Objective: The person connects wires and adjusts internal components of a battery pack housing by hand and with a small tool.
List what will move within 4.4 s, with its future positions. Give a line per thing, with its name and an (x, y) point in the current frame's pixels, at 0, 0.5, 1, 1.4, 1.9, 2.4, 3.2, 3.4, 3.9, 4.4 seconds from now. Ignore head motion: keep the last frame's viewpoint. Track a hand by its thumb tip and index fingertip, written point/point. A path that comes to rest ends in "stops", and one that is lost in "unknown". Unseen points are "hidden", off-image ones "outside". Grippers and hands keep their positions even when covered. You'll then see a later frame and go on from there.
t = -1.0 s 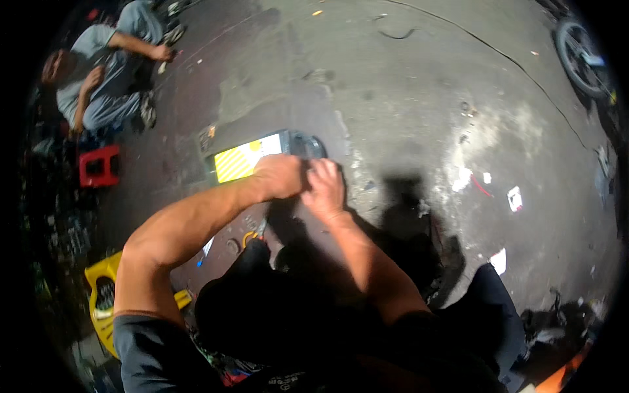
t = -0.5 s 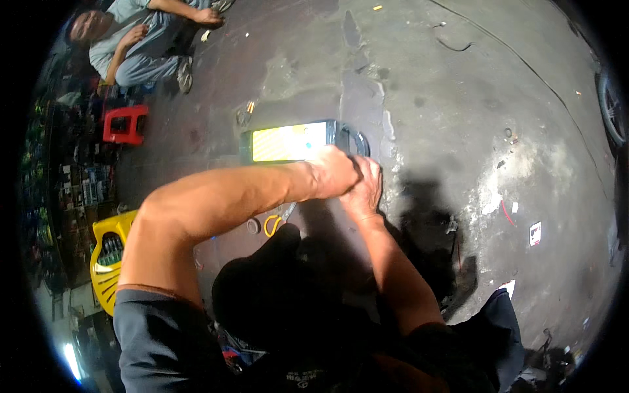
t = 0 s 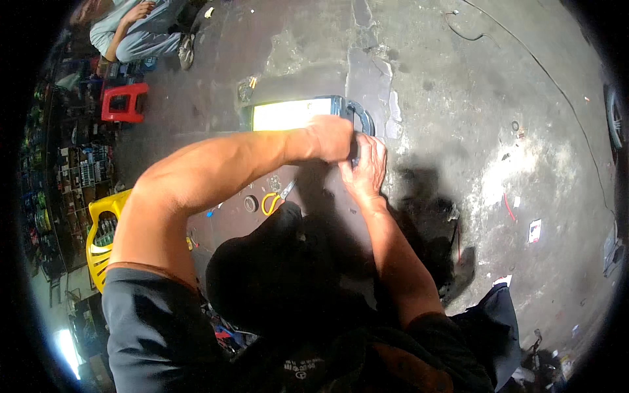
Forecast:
black battery pack with yellow and white label: (305, 122) (305, 122) (305, 122) (305, 122) (305, 122) (305, 122) (305, 122) (305, 122) (319, 151) (437, 320)
left hand: (340, 147)/(334, 146) (338, 147)/(333, 149) (335, 149)/(331, 149) (342, 138)/(340, 144) (341, 148)/(337, 150) (336, 155)/(335, 150) (276, 212)/(274, 206) (247, 159)/(248, 158) (255, 146)/(274, 150) (347, 158)/(363, 184)
right hand: (344, 156)/(356, 134) (345, 153)/(358, 130) (345, 154)/(358, 132) (347, 153)/(358, 130) (352, 159)/(364, 139) (345, 150)/(356, 127) (384, 121)/(394, 121) (383, 110)/(386, 113) (344, 135)/(345, 130) outside/(513, 381)

